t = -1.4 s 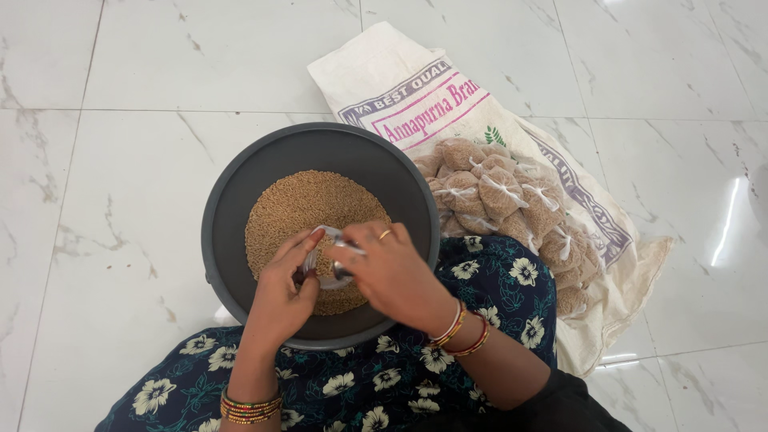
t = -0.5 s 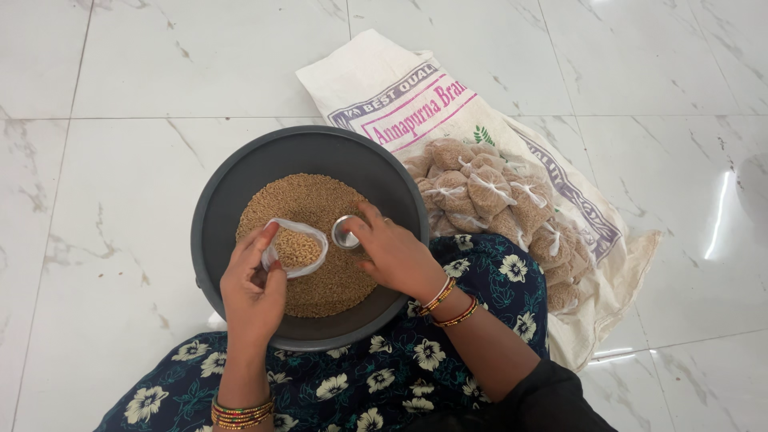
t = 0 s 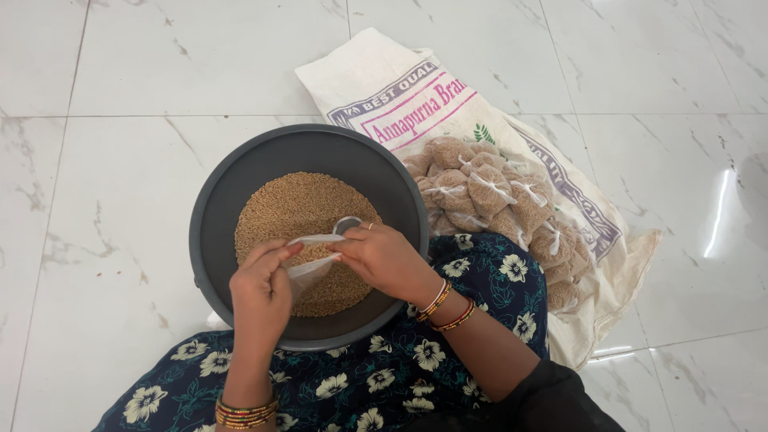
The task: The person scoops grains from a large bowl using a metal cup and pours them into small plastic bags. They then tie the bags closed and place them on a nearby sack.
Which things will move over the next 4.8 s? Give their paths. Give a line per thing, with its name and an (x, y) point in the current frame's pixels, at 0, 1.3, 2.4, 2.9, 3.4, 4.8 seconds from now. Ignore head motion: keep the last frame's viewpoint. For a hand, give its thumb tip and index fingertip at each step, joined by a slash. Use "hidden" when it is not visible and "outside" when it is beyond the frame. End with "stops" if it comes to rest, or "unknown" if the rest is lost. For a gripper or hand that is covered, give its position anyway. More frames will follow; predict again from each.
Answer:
small clear plastic bag: (312, 258) (328, 271) (329, 266) (321, 271) (324, 276) (332, 285)
left hand: (281, 261)/(297, 244) (299, 268)/(289, 272) (286, 264)/(299, 254) (296, 264)/(308, 263) (298, 265)/(290, 271) (320, 266)/(319, 265)
right hand: (340, 260)/(330, 248) (350, 261)/(364, 257) (364, 232)/(351, 231) (355, 254)/(337, 237) (347, 268)/(347, 276) (335, 276)/(349, 270)

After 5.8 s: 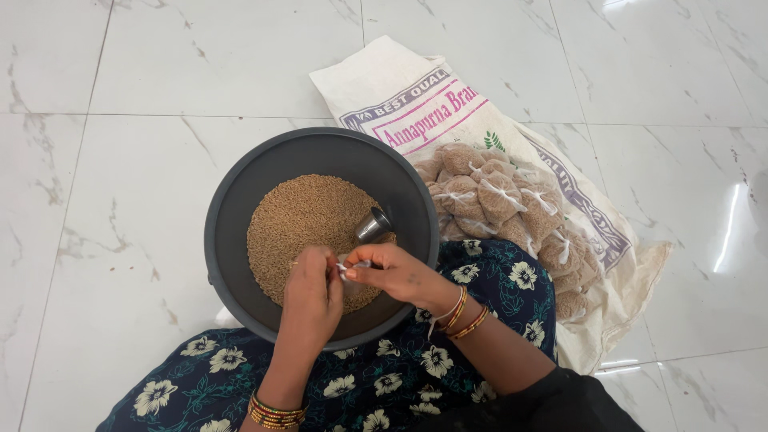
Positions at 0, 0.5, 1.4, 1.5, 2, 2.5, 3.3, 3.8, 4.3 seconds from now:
small clear plastic bag: (344, 276) (344, 268) (347, 274) (354, 285) (607, 212) (585, 247) hidden hidden hidden
left hand: (336, 270)/(331, 260) (347, 274)/(341, 255) (331, 271)/(329, 271) (337, 275)/(336, 272) (316, 257)/(297, 228) (273, 284)/(261, 261) (301, 291)/(274, 272) (278, 284)/(267, 272) (355, 314)/(364, 300)
right hand: (347, 273)/(341, 277) (358, 257)/(350, 265) (352, 304)/(348, 255) (344, 318)/(334, 254) (618, 207)/(637, 198) (590, 242)/(604, 228) (352, 269)/(349, 253) (344, 273)/(343, 256) (350, 257)/(351, 240)

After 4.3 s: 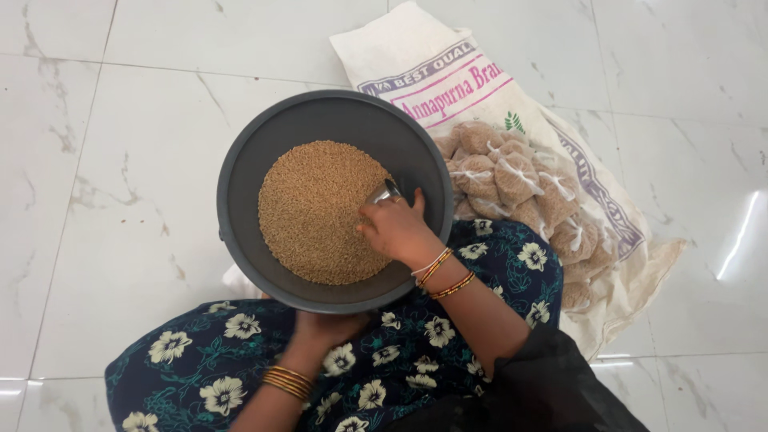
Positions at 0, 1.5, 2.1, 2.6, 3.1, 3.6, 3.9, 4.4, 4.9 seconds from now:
small clear plastic bag: hidden hidden (407, 340) (348, 212) (402, 159) (367, 201) (358, 200) (344, 196) (346, 203)
left hand: (360, 288)/(370, 275) (383, 299)/(374, 273) (393, 370)/(390, 347) (340, 218)/(322, 192) (301, 201)/(289, 191) (330, 222)/(331, 217) (325, 212)/(323, 211) (350, 227)/(349, 214) (325, 216)/(337, 214)
right hand: (361, 230)/(363, 214) (361, 231)/(362, 214) (356, 230)/(353, 214) (362, 212)/(358, 207) (415, 177)/(408, 168) (386, 181)/(388, 185) (380, 187)/(386, 190) (347, 241)/(343, 212) (364, 201)/(379, 176)

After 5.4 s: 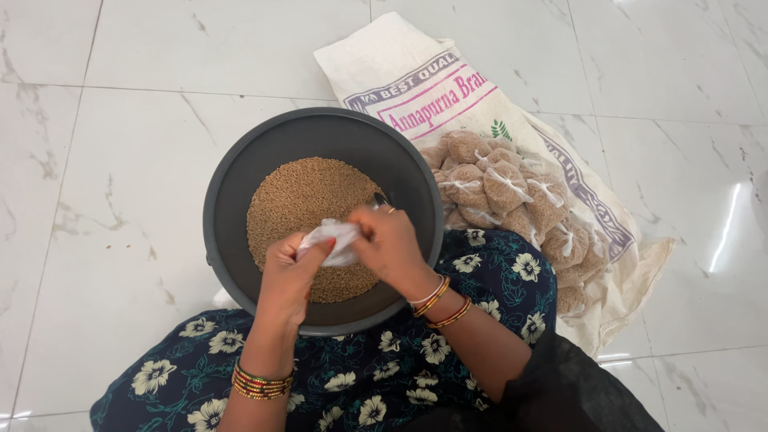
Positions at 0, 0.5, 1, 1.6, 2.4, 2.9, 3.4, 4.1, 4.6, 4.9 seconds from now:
small steel cup: (378, 202) (378, 202) (378, 202) (376, 220) (332, 204) (327, 237) (321, 271) (354, 212) (355, 219) (352, 225)
small clear plastic bag: (331, 242) (325, 246) (337, 220) (329, 233) (303, 232) (297, 233) (278, 223) (301, 229) (314, 237) (316, 237)
left hand: (330, 241)/(333, 245) (309, 236)/(302, 245) (337, 253)/(341, 231) (316, 250)/(313, 218) (288, 248)/(286, 212) (285, 254)/(279, 217) (276, 248)/(257, 208) (292, 255)/(285, 211) (299, 254)/(298, 219) (304, 255)/(301, 211)
right hand: (350, 238)/(351, 231) (356, 246)/(355, 243) (348, 264)/(343, 205) (384, 231)/(370, 217) (339, 214)/(331, 192) (359, 224)/(362, 220) (344, 285)/(341, 280) (355, 242)/(370, 231) (351, 249)/(373, 230) (351, 254)/(373, 234)

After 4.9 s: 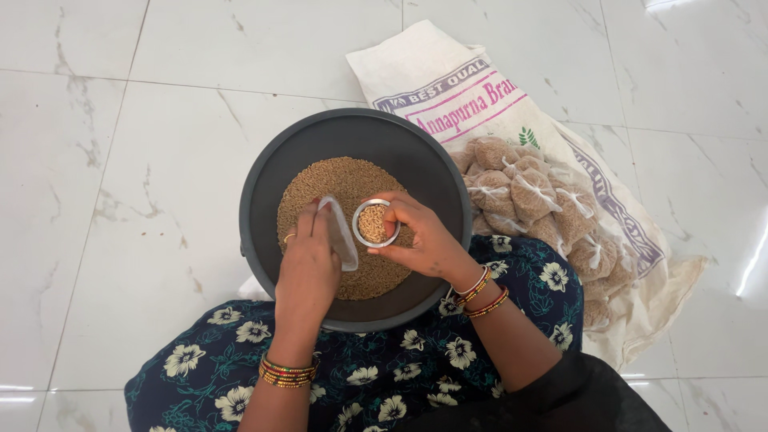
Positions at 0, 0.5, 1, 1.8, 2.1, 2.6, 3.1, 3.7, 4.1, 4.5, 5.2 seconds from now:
small steel cup: (376, 223) (375, 232) (363, 248) (395, 221) (391, 225) (383, 233) (375, 241) (375, 236) (365, 254) (375, 239) (388, 246)
small clear plastic bag: (338, 234) (357, 244) (356, 244) (348, 235) (336, 226) (327, 223) (322, 221) (360, 248) stops
left hand: (326, 252)/(325, 208) (352, 259)/(348, 206) (348, 260)/(352, 211) (333, 257)/(334, 209) (325, 251)/(318, 203) (320, 244)/(307, 202) (313, 248)/(298, 197) (343, 260)/(357, 212) (345, 261)/(358, 217) (338, 260)/(350, 212) (340, 262)/(362, 222)
right hand: (372, 252)/(395, 234) (368, 258)/(380, 209) (373, 266)/(356, 242) (397, 242)/(400, 227) (406, 248)/(401, 246) (358, 290)/(353, 283) (388, 264)/(381, 254) (376, 265)/(386, 242) (377, 269)/(361, 243) (378, 255)/(359, 233) (390, 256)/(359, 230)

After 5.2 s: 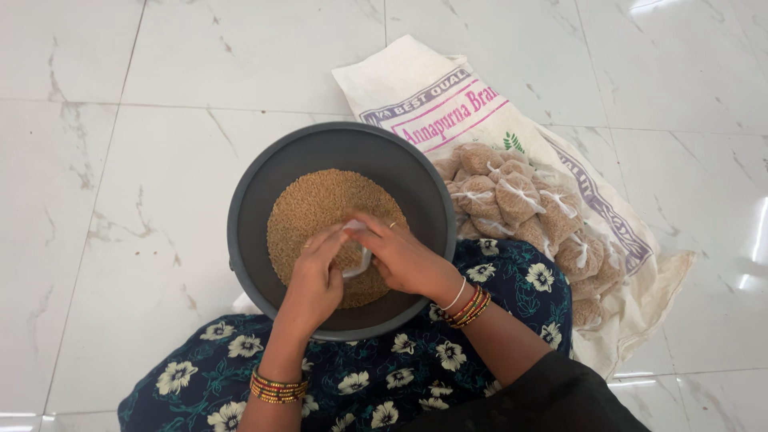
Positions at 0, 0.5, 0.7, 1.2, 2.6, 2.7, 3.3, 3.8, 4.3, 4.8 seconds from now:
small clear plastic bag: (352, 251) (365, 233) (360, 243) (373, 253) (359, 262) (363, 262) (374, 246) (364, 265) (357, 272) (352, 268)
left hand: (329, 267)/(349, 228) (360, 271)/(347, 251) (341, 248)/(335, 252) (330, 249)/(338, 251) (329, 255)/(323, 262) (337, 261)/(332, 270) (367, 271)/(361, 267) (346, 251)/(347, 243) (341, 248)/(342, 244) (342, 248)/(343, 235)
right hand: (378, 259)/(347, 235) (394, 232)/(381, 214) (385, 233)/(384, 225) (388, 233)/(397, 234) (375, 244)/(375, 251) (380, 235)/(376, 243) (373, 234)/(373, 237) (363, 269)/(372, 262) (355, 262)/(366, 257) (354, 260)/(358, 247)

